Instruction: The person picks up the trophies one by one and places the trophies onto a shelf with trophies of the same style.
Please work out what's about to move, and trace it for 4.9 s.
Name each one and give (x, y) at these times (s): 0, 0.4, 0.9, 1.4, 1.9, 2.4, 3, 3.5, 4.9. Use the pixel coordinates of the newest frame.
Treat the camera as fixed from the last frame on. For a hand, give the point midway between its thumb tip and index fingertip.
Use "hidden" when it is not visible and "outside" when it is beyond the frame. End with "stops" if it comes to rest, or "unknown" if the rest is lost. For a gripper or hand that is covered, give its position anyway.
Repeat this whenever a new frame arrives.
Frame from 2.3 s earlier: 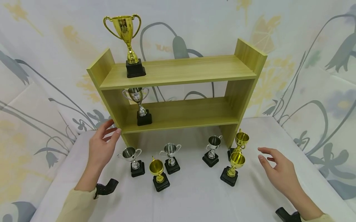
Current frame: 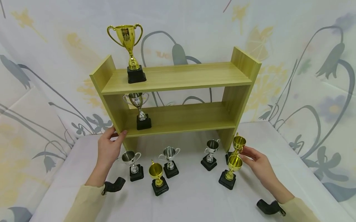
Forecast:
gold trophy cup with black base: (236, 150) (236, 150) (236, 150) (236, 150) (236, 150) (236, 150) (236, 150) (237, 151) (243, 144)

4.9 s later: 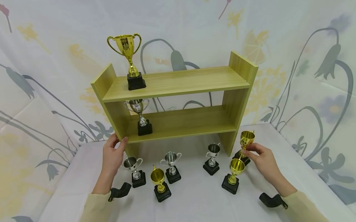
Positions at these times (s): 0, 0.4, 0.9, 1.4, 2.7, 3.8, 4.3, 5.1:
gold trophy cup with black base: (245, 147) (249, 144) (251, 138) (249, 134) (244, 125) (236, 120) (234, 116) (231, 109)
right hand: (243, 149) (248, 145) (249, 139) (247, 135) (243, 128) (235, 123) (234, 120) (231, 114)

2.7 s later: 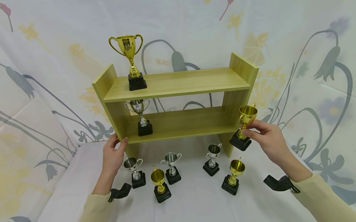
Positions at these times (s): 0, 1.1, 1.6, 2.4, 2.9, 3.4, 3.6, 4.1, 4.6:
gold trophy cup with black base: (244, 126) (237, 121) (234, 117) (231, 110) (228, 101) (225, 97) (223, 94) (221, 86) (217, 77)
right hand: (243, 129) (236, 124) (234, 121) (231, 114) (228, 106) (225, 102) (224, 99) (221, 90) (217, 80)

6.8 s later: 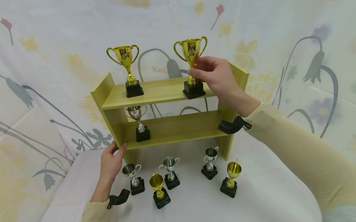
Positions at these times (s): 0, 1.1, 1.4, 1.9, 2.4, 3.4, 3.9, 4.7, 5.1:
gold trophy cup with black base: (192, 68) (179, 68) (177, 68) (174, 67) (169, 67) (160, 68) stops
right hand: (191, 68) (178, 68) (175, 69) (173, 67) (168, 67) (159, 68) stops

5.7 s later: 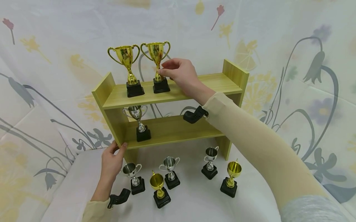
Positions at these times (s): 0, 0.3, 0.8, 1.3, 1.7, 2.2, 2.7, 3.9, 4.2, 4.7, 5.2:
right hand: (161, 69) (165, 69) (167, 70) (175, 72) (180, 76) (186, 83) (193, 92) (212, 122) (219, 129) (231, 137) (236, 147)

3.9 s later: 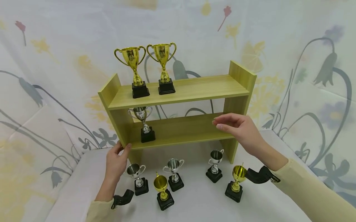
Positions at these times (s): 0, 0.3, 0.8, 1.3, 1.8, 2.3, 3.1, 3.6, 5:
right hand: (217, 125) (225, 131) (237, 140) (242, 150) (242, 159) (239, 167) (237, 179) stops

